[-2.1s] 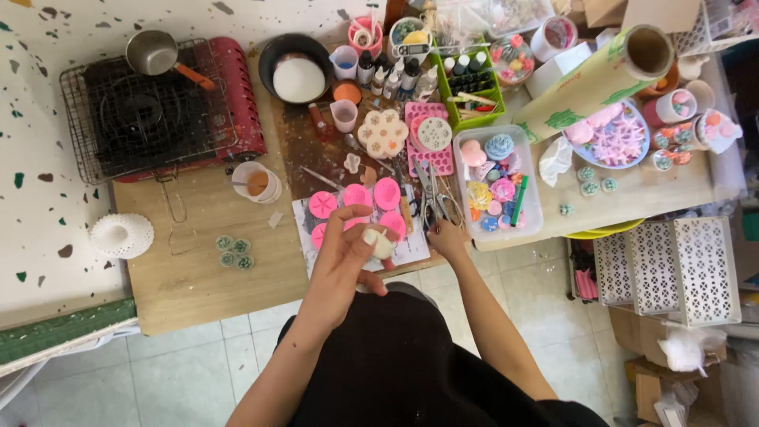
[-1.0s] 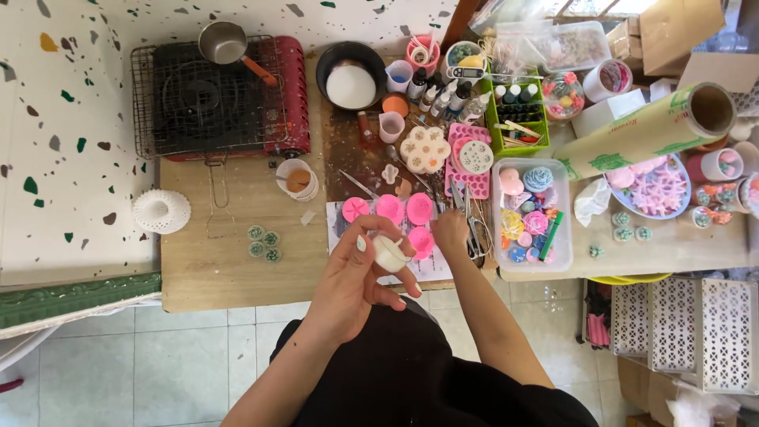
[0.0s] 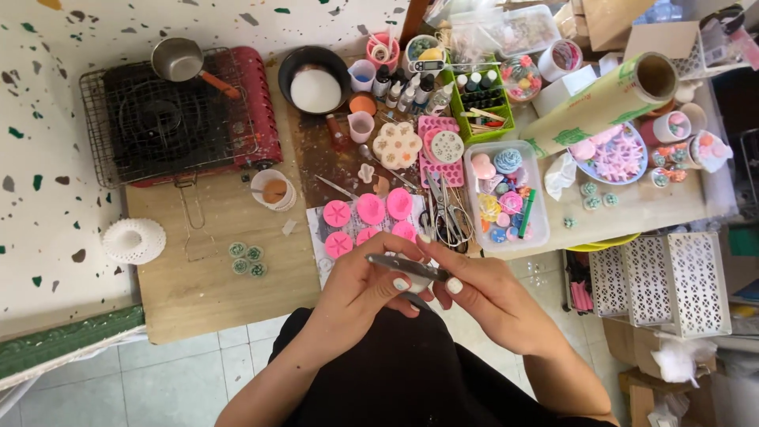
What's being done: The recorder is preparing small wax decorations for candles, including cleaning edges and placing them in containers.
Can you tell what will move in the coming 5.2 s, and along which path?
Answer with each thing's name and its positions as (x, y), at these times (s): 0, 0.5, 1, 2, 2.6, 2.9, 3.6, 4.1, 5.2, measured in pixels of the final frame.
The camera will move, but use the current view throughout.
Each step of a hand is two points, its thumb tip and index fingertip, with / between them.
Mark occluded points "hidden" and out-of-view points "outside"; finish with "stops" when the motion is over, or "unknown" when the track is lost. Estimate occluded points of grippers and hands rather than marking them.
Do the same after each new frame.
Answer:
white tealight candle in clear cup: (413, 276) (417, 285) (406, 291) (406, 284) (416, 388) (367, 262) (365, 322) (165, 274) (179, 225)
knife with wooden handle: hidden hidden hidden (414, 323) (461, 219) (442, 212) stops
clear plastic pipette: (336, 186) (336, 186) (336, 186) (336, 186) (336, 186) (336, 186) (336, 186) (338, 167) (304, 188)
left hand: (407, 271)/(418, 258) (405, 288)/(420, 268) (411, 320)/(401, 231) (407, 317)/(394, 240) outside/(405, 351) (318, 254)/(376, 227) (329, 335)/(363, 282) (136, 293)/(155, 258) (151, 235)/(175, 210)
right hand: (449, 284)/(426, 236) (446, 285)/(425, 254) (454, 313)/(420, 267) (439, 316)/(420, 283) (458, 238)/(464, 225) (446, 240)/(449, 240) (406, 198)/(413, 200) (370, 182)/(374, 176) (322, 191)/(323, 193)

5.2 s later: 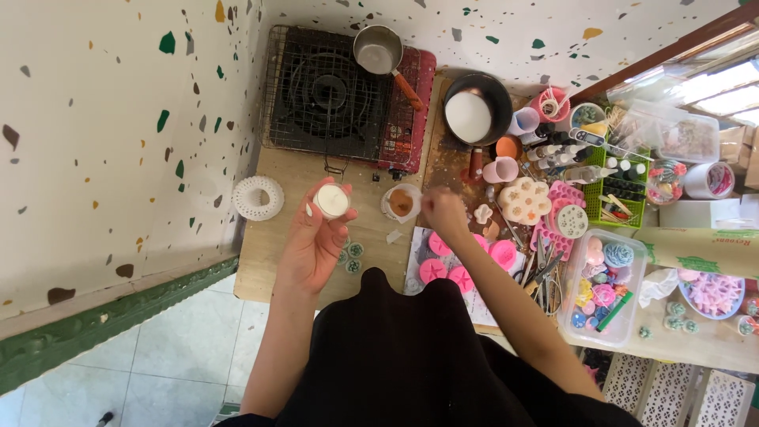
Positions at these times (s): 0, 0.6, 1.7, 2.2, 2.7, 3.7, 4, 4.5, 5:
white tealight candle in clear cup: (331, 200) (331, 193) (331, 194) (330, 197) (336, 200) (451, 240) (466, 252) (474, 264) (474, 275)
clear plastic pipette: (425, 198) (422, 192) (415, 194) (417, 198) (418, 203) (636, 358) (688, 403) outside outside
left hand: (308, 202)/(328, 181) (311, 195)/(327, 174) (310, 195)/(327, 174) (308, 198)/(327, 177) (314, 201)/(332, 180) (432, 244)/(449, 215) (448, 257)/(462, 225) (457, 270)/(473, 236) (454, 272)/(480, 246)
right hand: (427, 202)/(426, 204) (433, 190)/(435, 192) (420, 191)/(423, 194) (424, 194)/(425, 196) (424, 195)/(426, 198) (623, 279)/(612, 269) (626, 292)/(622, 279) (655, 310)/(646, 304) (655, 324)/(650, 317)

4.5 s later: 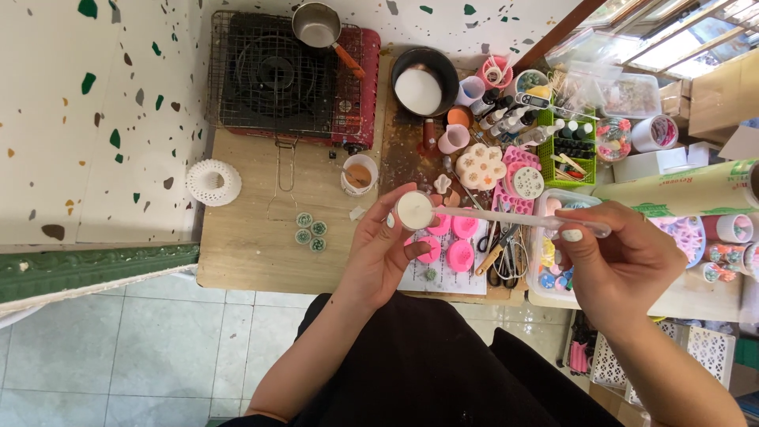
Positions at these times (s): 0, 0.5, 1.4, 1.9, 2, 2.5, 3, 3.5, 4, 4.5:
white tealight candle in clear cup: (414, 210) (418, 223) (416, 225) (411, 225) (411, 224) (341, 209) (334, 223) (345, 227) (413, 228) (504, 236)
clear plastic pipette: (521, 219) (528, 241) (531, 266) (525, 260) (527, 256) (432, 187) (394, 183) (434, 183) (431, 190) (431, 190)
green wax succulent: (429, 274) (429, 274) (429, 274) (429, 274) (429, 274) (429, 274) (429, 274) (429, 274) (429, 274) (608, 254)
left hand: (396, 215)/(413, 186) (396, 220)/(423, 197) (393, 225)/(417, 196) (392, 225)/(413, 196) (389, 223)/(412, 196) (313, 215)/(339, 183) (304, 230)/(332, 196) (317, 230)/(348, 200) (389, 232)/(409, 199) (480, 237)/(503, 207)
right hand: (572, 222)/(567, 221) (572, 234)/(571, 231) (577, 252)/(576, 248) (569, 246)/(570, 242) (572, 243)/(572, 241) (457, 189)/(454, 186) (404, 184)/(406, 188) (442, 192)/(445, 187) (427, 271)/(440, 261) (600, 269)/(612, 241)

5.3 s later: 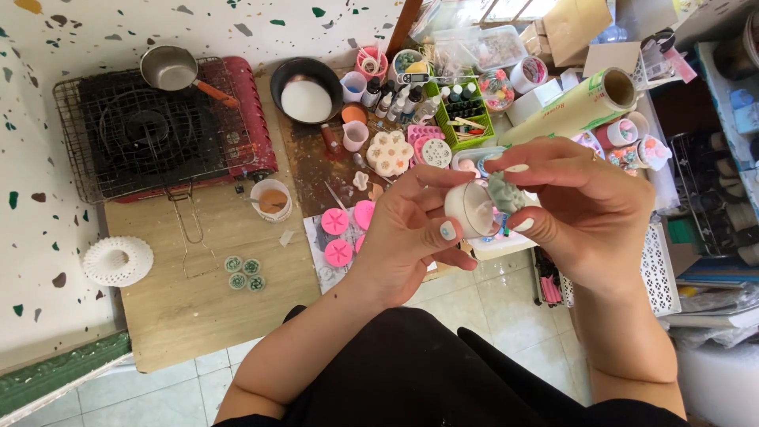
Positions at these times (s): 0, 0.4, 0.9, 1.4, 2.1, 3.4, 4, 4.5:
white tealight candle in clear cup: (470, 210) (474, 214) (475, 218) (464, 226) (466, 229) (462, 228) (470, 227) (473, 221)
green wax succulent: (504, 193) (503, 201) (514, 205) (552, 225) (545, 230) (532, 242) (557, 193) (525, 193)
left hand: (455, 221)/(465, 175) (457, 228)/(468, 180) (456, 227)/(472, 185) (442, 227)/(465, 192) (445, 229)/(471, 198) (446, 242)/(457, 198) (453, 246)/(457, 200) (456, 239)/(462, 194)
right hand: (514, 222)/(516, 182) (509, 234)/(512, 185) (516, 231)/(526, 186) (500, 240)/(488, 200) (491, 234)/(487, 211) (482, 235)/(485, 213) (562, 212)/(544, 183) (541, 213)/(532, 181)

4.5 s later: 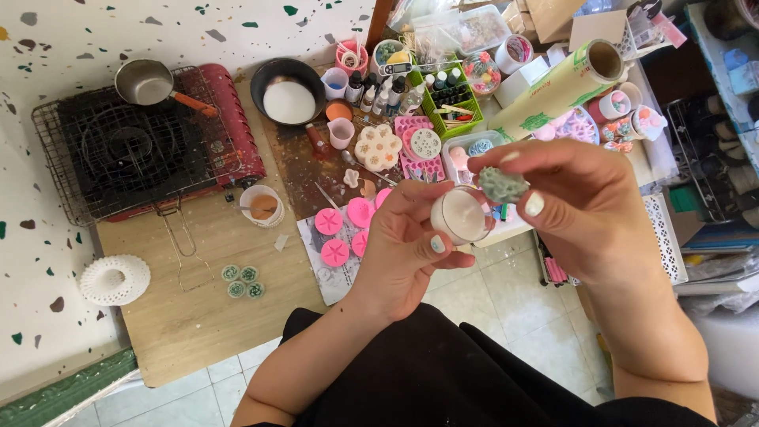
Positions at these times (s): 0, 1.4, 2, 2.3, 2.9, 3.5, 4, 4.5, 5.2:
white tealight candle in clear cup: (459, 216) (464, 215) (461, 221) (455, 222) (451, 223) (451, 225) (459, 225) (449, 236) (444, 251)
green wax succulent: (503, 185) (493, 203) (490, 213) (485, 218) (479, 221) (479, 226) (495, 208) hidden hidden
left hand: (442, 236)/(447, 190) (450, 233)/(453, 186) (450, 238)/(453, 190) (448, 237)/(451, 192) (445, 240)/(447, 195) (443, 241)/(447, 196) (447, 240)/(452, 197) (417, 240)/(453, 205) (414, 250)/(449, 222)
right hand: (523, 204)/(512, 172) (502, 238)/(500, 191) (496, 245)/(495, 196) (489, 249)/(488, 201) (484, 255)/(485, 208) (486, 260)/(486, 210) (520, 225)/(499, 186) (491, 255)/(483, 224) (466, 249)/(462, 235)

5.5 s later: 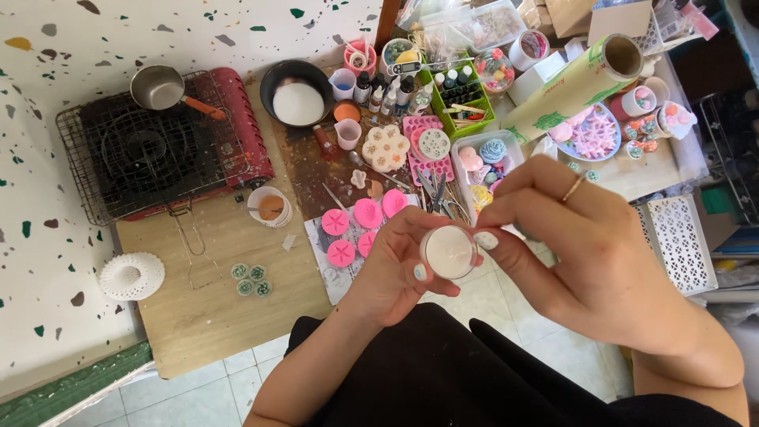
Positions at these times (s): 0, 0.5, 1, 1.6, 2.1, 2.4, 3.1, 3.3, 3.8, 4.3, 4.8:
white tealight candle in clear cup: (449, 251) (443, 261) (438, 263) (439, 267) (439, 271) (437, 271) (437, 274) (437, 275) (448, 310) (440, 303) (374, 240)
green wax succulent: hidden hidden hidden (508, 265) (507, 269) (506, 272) (507, 277) (511, 268) (546, 237) (498, 232) (473, 192)
left hand: (423, 265)/(442, 220) (441, 295)/(421, 243) (438, 296)/(417, 245) (437, 302)/(417, 247) (433, 305)/(417, 250) (430, 306)/(413, 250) (428, 311)/(413, 256) (427, 309)/(413, 255) (438, 350)/(420, 282) (434, 341)/(412, 281) (362, 254)/(378, 212)
right hand: (488, 237)/(489, 222) (476, 270)/(468, 238) (462, 276)/(454, 252) (458, 281)/(450, 254) (458, 282)/(453, 260) (460, 279)/(450, 259) (460, 280)/(451, 262) (460, 274)/(457, 258) (511, 248)/(507, 242) (508, 263)/(482, 227) (468, 203)/(465, 180)

